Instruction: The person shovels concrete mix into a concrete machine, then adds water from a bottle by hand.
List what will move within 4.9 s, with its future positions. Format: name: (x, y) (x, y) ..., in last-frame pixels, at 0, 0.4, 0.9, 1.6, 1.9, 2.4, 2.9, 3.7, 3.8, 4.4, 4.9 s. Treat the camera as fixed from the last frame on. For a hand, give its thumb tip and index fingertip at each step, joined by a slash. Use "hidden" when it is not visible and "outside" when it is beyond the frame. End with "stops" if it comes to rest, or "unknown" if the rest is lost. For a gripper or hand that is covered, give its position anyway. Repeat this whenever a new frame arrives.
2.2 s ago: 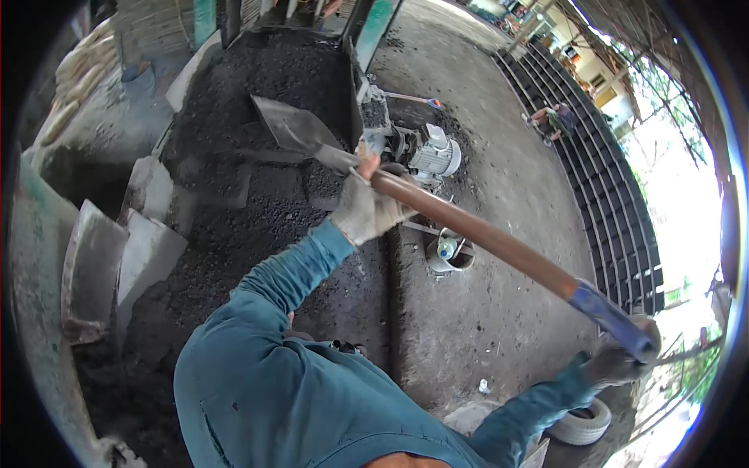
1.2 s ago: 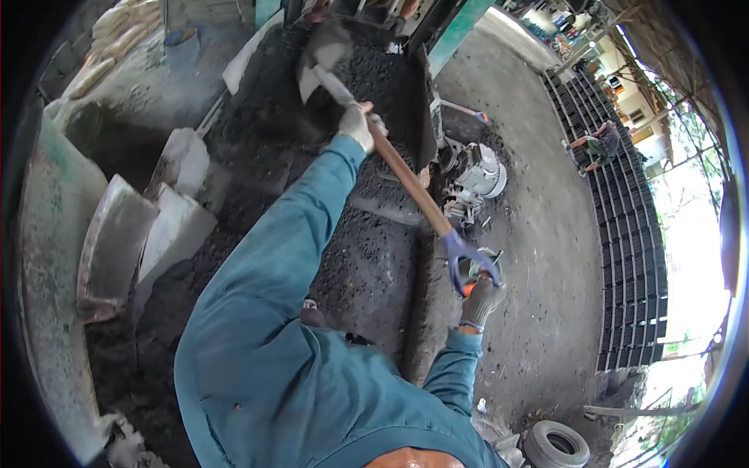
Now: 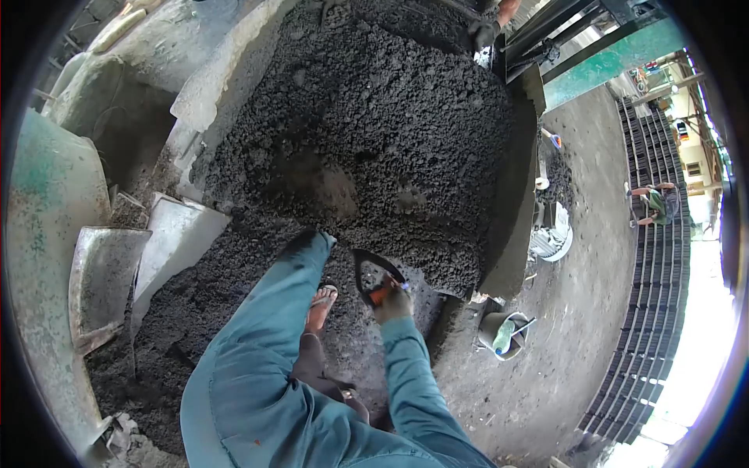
wooden shovel with blue and orange D-grip: (351, 254) (389, 306) (374, 417) (371, 361) (369, 376) (365, 286) (356, 345) (374, 429) (390, 418) (405, 351) (414, 323)
left hand: (340, 197)/(339, 203) (388, 280)/(391, 287) (380, 414)/(379, 422) (368, 327)/(365, 335) (353, 399)/(356, 412) (347, 317)/(345, 327) (361, 331)/(356, 335) (392, 439)/(390, 443) (412, 438)/(408, 441) (402, 338)/(399, 341) (410, 311)/(408, 313)
right hand: (376, 295)/(385, 277) (438, 378)/(441, 376) outside (379, 419)/(378, 417) (364, 444)/(364, 440) (355, 343)/(359, 342) (351, 414)/(353, 413) outside outside (404, 424)/(405, 422) (421, 391)/(421, 391)

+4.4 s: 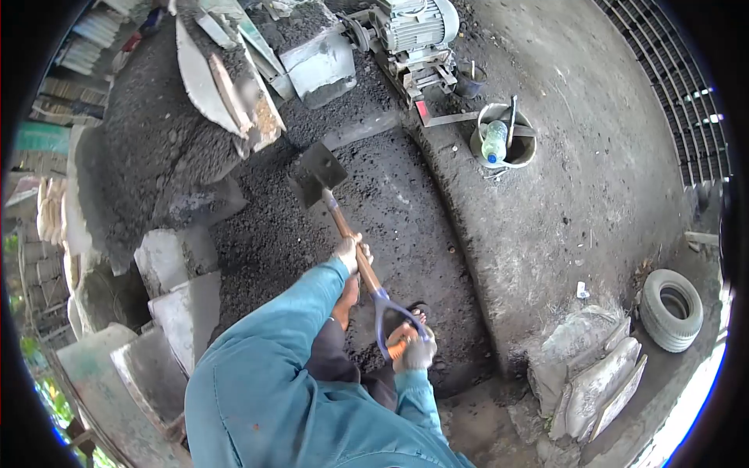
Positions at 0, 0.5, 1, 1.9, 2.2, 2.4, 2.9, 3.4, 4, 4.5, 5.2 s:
wooden shovel with blue and orange D-grip: (352, 245) (343, 212) (348, 200) (356, 241) (327, 258) (302, 210) (322, 245) (382, 333) (325, 362) (362, 319) (329, 326)
left hand: (359, 234)/(359, 239) (350, 204)/(350, 207) (358, 198)/(356, 201) (359, 231)/(360, 237) (338, 279)/(346, 291) (312, 228)/(318, 244) (320, 256)/(331, 267) (391, 328)/(393, 333) (350, 369)/(351, 374) (378, 316)/(380, 322) (338, 321)/(338, 320)
right hand: (409, 326)/(413, 323) (394, 275)/(402, 273) (400, 278)/(402, 274) (402, 285)/(403, 281) (351, 313)/(352, 308) (321, 251)/(321, 249) (356, 307)/(358, 303) (439, 412)/(440, 410) (452, 427)/(451, 425) (424, 397)/(428, 391) (416, 383)/(419, 379)

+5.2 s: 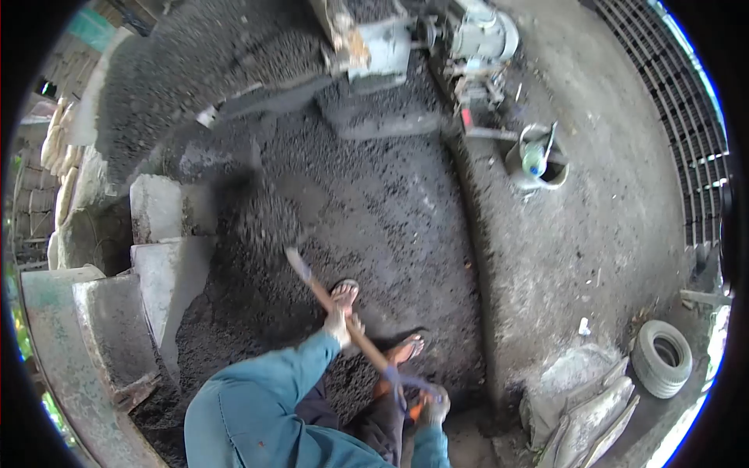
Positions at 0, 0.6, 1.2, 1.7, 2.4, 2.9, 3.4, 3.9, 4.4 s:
wooden shovel with blue and orange D-grip: (337, 314) (342, 318) (315, 277) (273, 231) (328, 241) (385, 356) (398, 289) (222, 138) (347, 300)
left hand: (347, 310)/(347, 309) (391, 372)/(387, 376) (329, 302)/(332, 311) (270, 263)/(269, 283) (319, 263)/(326, 278) (395, 349)/(393, 351) (447, 319)/(444, 324) (249, 149)/(260, 173) (343, 303)/(354, 312)
right hand: (424, 392)/(428, 388) (460, 424)/(460, 421) (339, 359)/(344, 356) (265, 306)/(268, 312) (364, 322)/(364, 322) (445, 440)/(447, 438) (510, 414)/(507, 413) (418, 379)/(416, 375) (538, 327)/(548, 308)

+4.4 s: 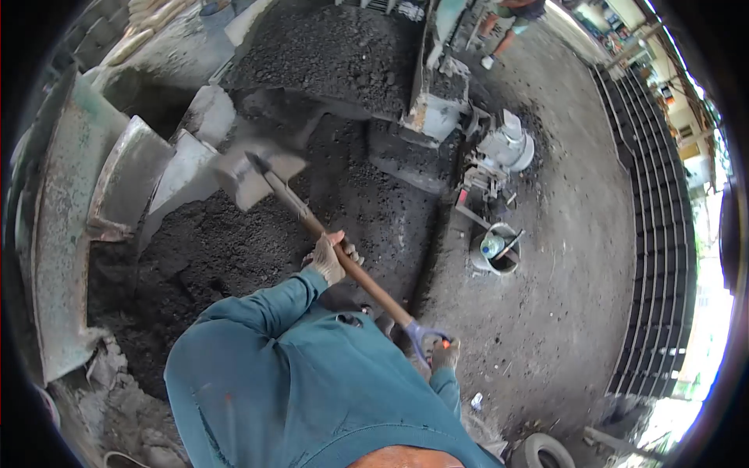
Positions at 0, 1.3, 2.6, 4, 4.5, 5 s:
wooden shovel with blue and orange D-grip: (332, 246) (326, 163) (352, 206) (336, 225) (364, 212) (403, 73)
left hand: (341, 233)/(343, 242) (335, 159)/(337, 161) (342, 198)/(347, 202) (344, 210)/(350, 218) (363, 184)/(364, 191) (377, 31)/(380, 44)
right hand: (438, 345)/(450, 336) (372, 195)/(370, 199) (430, 241)/(434, 228) (450, 258)/(443, 263) (472, 291)/(473, 291) (458, 231)/(473, 214)

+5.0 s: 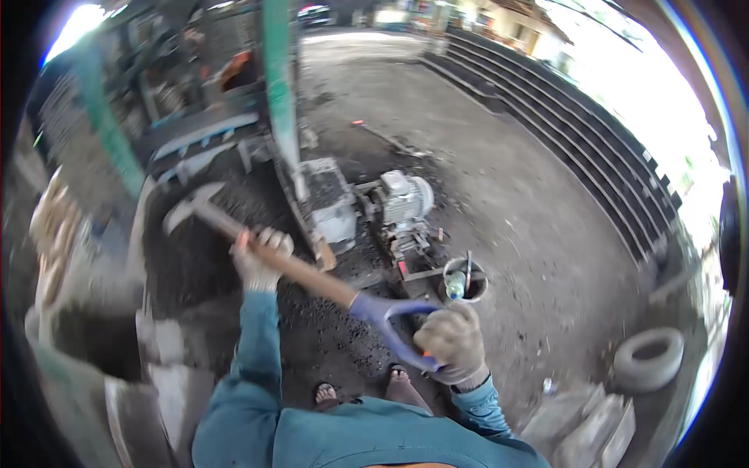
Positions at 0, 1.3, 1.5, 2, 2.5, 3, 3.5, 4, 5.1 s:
wooden shovel with blue and orange D-grip: (293, 268) (384, 429) (381, 422) (336, 388) (277, 326) (266, 292) (357, 397) (316, 348) (329, 363)
left hand: (246, 230)/(256, 239) (416, 454)/(417, 446) (408, 452)/(413, 441) (288, 366)/(325, 370) (240, 300)/(273, 307) (222, 236)/(245, 243) (328, 389)/(369, 408) (279, 304)/(312, 323) (287, 345)/(357, 341)
right hand: (421, 355)/(422, 340) (485, 460)/(479, 460) (489, 457)/(483, 455) (473, 456)/(469, 457) (421, 435)/(416, 437) (381, 388)/(380, 389) outside (422, 467)/(423, 464) unknown

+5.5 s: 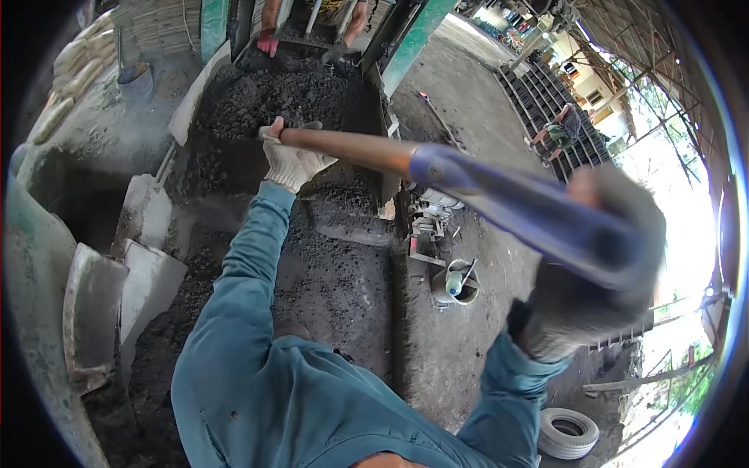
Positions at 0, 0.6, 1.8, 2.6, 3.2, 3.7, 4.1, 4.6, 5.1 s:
wooden shovel with blue and orange D-grip: (363, 150) (367, 222) (372, 454) outside (290, 460) (287, 431) (233, 383) (257, 415) (367, 457)
left hand: (278, 117)/(318, 126) (384, 212)/(388, 215) (345, 463)/(355, 463) outside outside outside outside outside outside
right hand: (581, 198)/(609, 184) (479, 304)/(475, 303) (374, 461)/(363, 452) (273, 455)/(274, 453) (266, 444)/(271, 444) (266, 415)/(266, 413) (209, 320)/(211, 319) (216, 365)/(213, 356) (370, 466)/(371, 464)

